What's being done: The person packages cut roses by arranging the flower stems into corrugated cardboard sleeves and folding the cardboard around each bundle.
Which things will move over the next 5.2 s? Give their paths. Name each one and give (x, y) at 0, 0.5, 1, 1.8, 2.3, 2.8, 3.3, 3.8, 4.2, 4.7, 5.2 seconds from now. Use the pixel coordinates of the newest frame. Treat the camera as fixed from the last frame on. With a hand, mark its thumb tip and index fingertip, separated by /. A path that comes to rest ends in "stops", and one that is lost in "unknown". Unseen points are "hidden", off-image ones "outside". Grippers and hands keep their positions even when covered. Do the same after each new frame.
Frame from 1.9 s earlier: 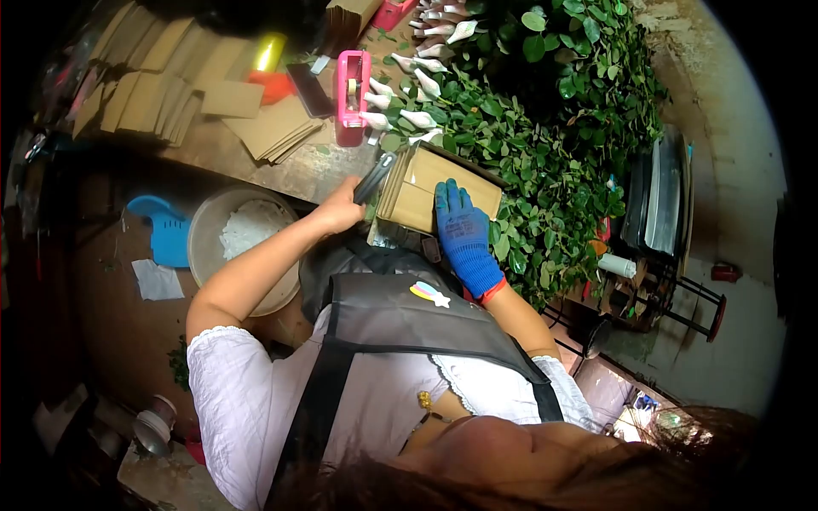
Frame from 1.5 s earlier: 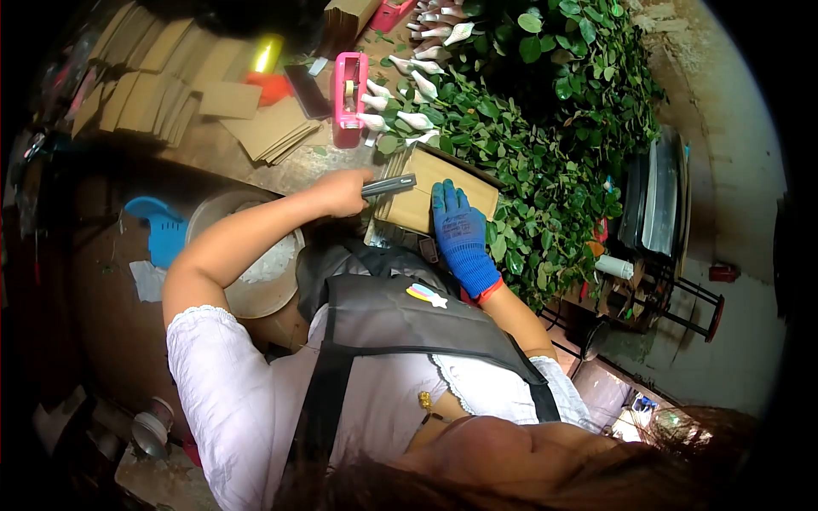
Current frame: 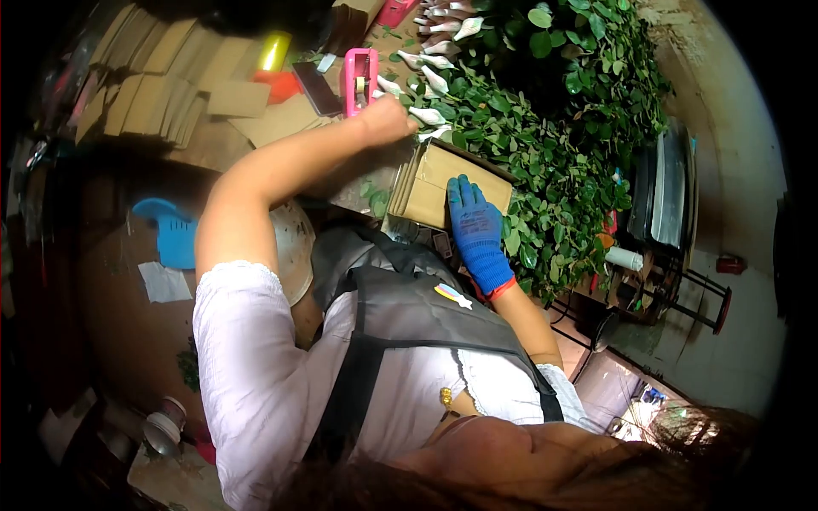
metal plier stapler: hidden (381, 138) (515, 217) (497, 239) (512, 247) (377, 164) (363, 172) stops
left hand: (398, 128)/(396, 125) (352, 141)/(363, 118) (469, 226)/(489, 181) (466, 227)/(487, 195) (467, 244)/(478, 210) (386, 186)/(375, 151) (364, 102)/(352, 114) (379, 145)/(368, 150) (437, 191)/(408, 193) (365, 109)/(362, 121) (367, 132)/(366, 146)
right hand: (460, 210)/(456, 181) (455, 233)/(478, 190) (500, 238)/(517, 206) (492, 262)/(507, 249) (503, 263)/(522, 242) (511, 217)/(520, 201) (489, 231)/(497, 205) (500, 235)/(507, 208) (491, 231)/(498, 202) (425, 202)/(421, 173) (385, 208)/(387, 206)

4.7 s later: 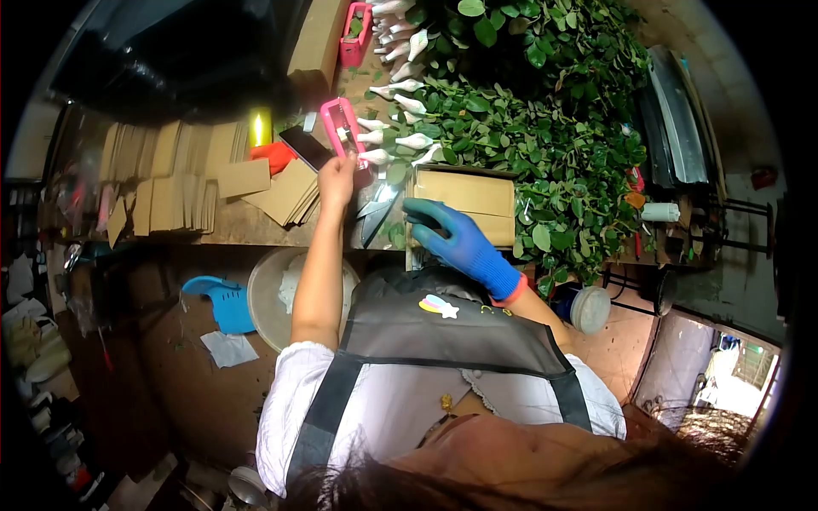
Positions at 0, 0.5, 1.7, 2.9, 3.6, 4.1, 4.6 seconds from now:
rose bundle wrapped in brown cardboard: (463, 208) (463, 208) (448, 209) (475, 206) (609, 383) (595, 473) (573, 423)
left hand: (353, 156)/(355, 167) (361, 176)/(367, 188) (534, 185)/(543, 168) (379, 190)/(377, 184) (562, 400)/(593, 342) (561, 475)/(612, 454) (567, 412)/(594, 401)
right hand: (419, 230)/(410, 204) (392, 243)/(396, 241) (481, 246)/(479, 243) (407, 247)/(424, 234) (599, 390)/(621, 377) (586, 483)/(596, 465) (546, 439)/(553, 427)

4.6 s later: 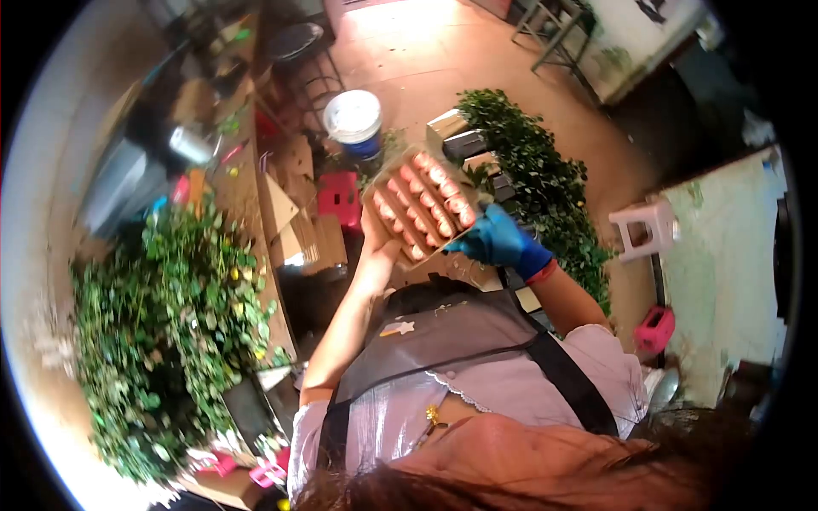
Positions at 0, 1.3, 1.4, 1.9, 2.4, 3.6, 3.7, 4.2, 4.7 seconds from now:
rose bundle wrapped in brown cardboard: (422, 204) (454, 115) (453, 110) (430, 93) (427, 106) hidden hidden hidden hidden
left hand: (397, 246)/(374, 191) (431, 208)/(422, 201) (429, 206)/(419, 200) (409, 180)/(406, 176) (411, 179)/(408, 176) (396, 320)/(391, 320) (378, 353)/(376, 355) (305, 454)/(311, 455) outside
right hand: (468, 222)/(447, 218) (469, 117)/(469, 132) (467, 112)/(467, 124) (440, 92)/(444, 101) (434, 154)/(438, 151) (365, 273)/(353, 271) (346, 322)/(331, 323) (277, 444)/(263, 454) (284, 450)/(270, 451)

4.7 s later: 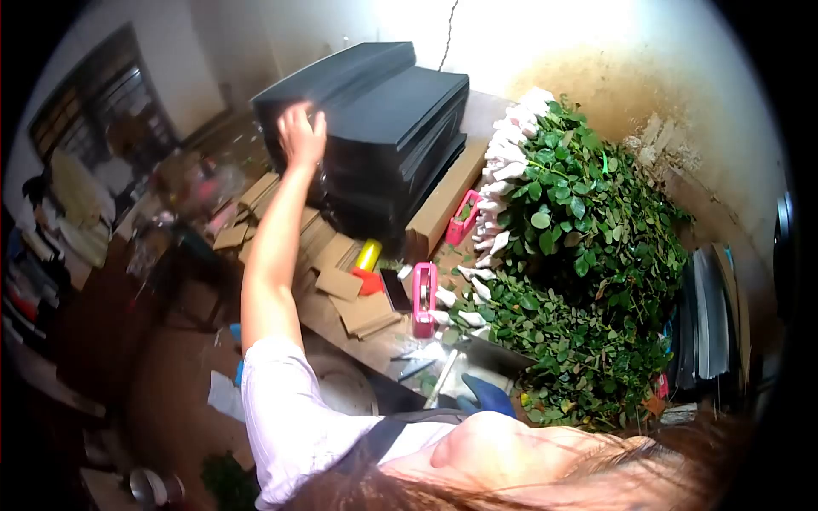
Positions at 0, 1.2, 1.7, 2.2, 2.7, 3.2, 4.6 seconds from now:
black corrugated cardboard sheet: (390, 102) (549, 247) (559, 301) (475, 391) (483, 378) (481, 372) (491, 378)
small brown cardboard insert: hidden hidden hidden (366, 309) (366, 309) (366, 309) (464, 375)
left hand: (322, 117)/(307, 108) (580, 373)/(594, 361) (505, 329)/(510, 349) (447, 376)/(438, 372) (465, 395)/(481, 365) (465, 395)/(480, 365) (449, 385)/(459, 363)
right hand: (460, 403)/(466, 379) (569, 346)/(635, 317) (631, 372)/(644, 341) (506, 356)/(509, 347) (495, 361)/(500, 337) (459, 409)/(458, 387) (473, 382)/(477, 389)

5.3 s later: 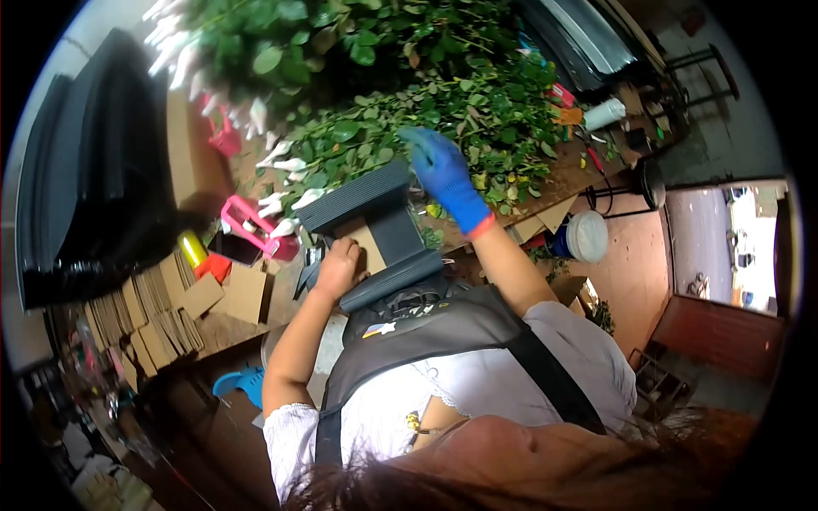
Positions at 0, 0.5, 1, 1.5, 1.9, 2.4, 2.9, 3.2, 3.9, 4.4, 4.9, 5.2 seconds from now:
rose stem with netted bud: hidden (415, 136) (430, 134) (454, 232) (457, 228) hidden hidden hidden hidden hidden hidden hidden
rose stem with netted bud: hidden hidden hidden hidden (436, 119) (459, 199) (455, 218) (447, 220) hidden hidden hidden hidden
pair of rose stems with netted buds: hidden hidden hidden hidden hidden hidden hidden hidden (419, 144) (454, 213) (451, 219) hidden
rose stem with netted bud: hidden hidden hidden hidden hidden hidden hidden hidden hidden hidden (452, 162) (495, 79)
left hand: (364, 273)/(360, 251) (363, 272)/(363, 250) (366, 271)/(363, 251) (369, 274)/(367, 253) (371, 274)/(369, 261) (371, 275)/(351, 232) (370, 271)/(361, 243) (367, 264)/(365, 247) (367, 257)/(369, 249) (368, 258)/(343, 229) (367, 258)/(355, 239) (367, 257)/(357, 237)
right hand: (409, 157)/(399, 138) (421, 146)/(416, 131) (459, 135)/(452, 117) (470, 228)/(458, 221) (438, 125)/(429, 112) (484, 186)/(467, 184) (479, 213)/(465, 210) (471, 198)/(461, 191) (502, 142)/(490, 126) (519, 194)/(508, 183) (460, 169)/(458, 164) (524, 114)/(518, 103)

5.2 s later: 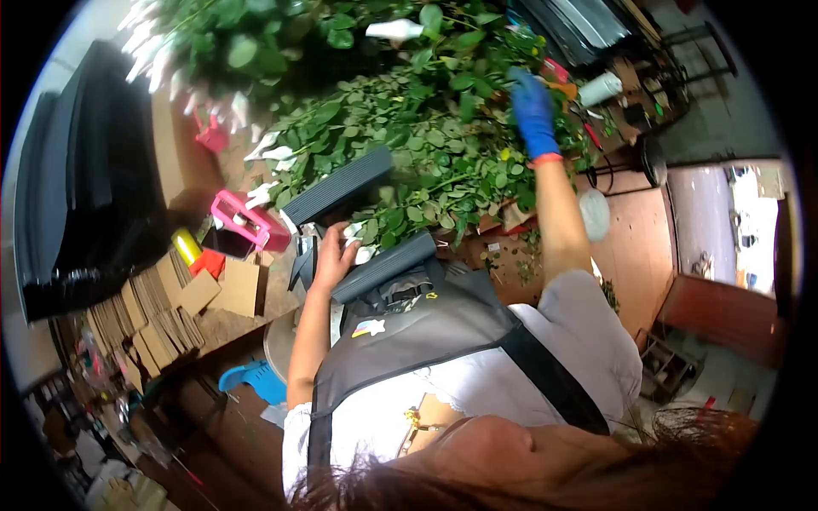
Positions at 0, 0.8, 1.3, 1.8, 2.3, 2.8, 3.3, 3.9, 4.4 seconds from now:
rose stem with netted bud: (479, 54) (427, 195) hidden hidden hidden hidden hidden hidden hidden
rose stem with netted bud: hidden hidden (413, 134) (362, 113) (364, 119) (372, 152) (399, 185) (409, 178) (418, 186)
left hand: (358, 243)/(347, 224) (353, 233)/(337, 214) (354, 232)/(339, 220) (353, 234)/(338, 219) (353, 230)/(335, 213) (356, 231)/(341, 218) (355, 230)/(343, 227) (341, 221)/(334, 221) (327, 228)/(322, 233)
right hand: (513, 88)/(505, 78) (440, 188)/(430, 186) (427, 138)/(422, 130) (459, 80)/(441, 69) (485, 83)/(463, 70) (502, 118)/(473, 105) (379, 222)/(367, 201) (363, 207)/(369, 200) (362, 213)/(372, 206)

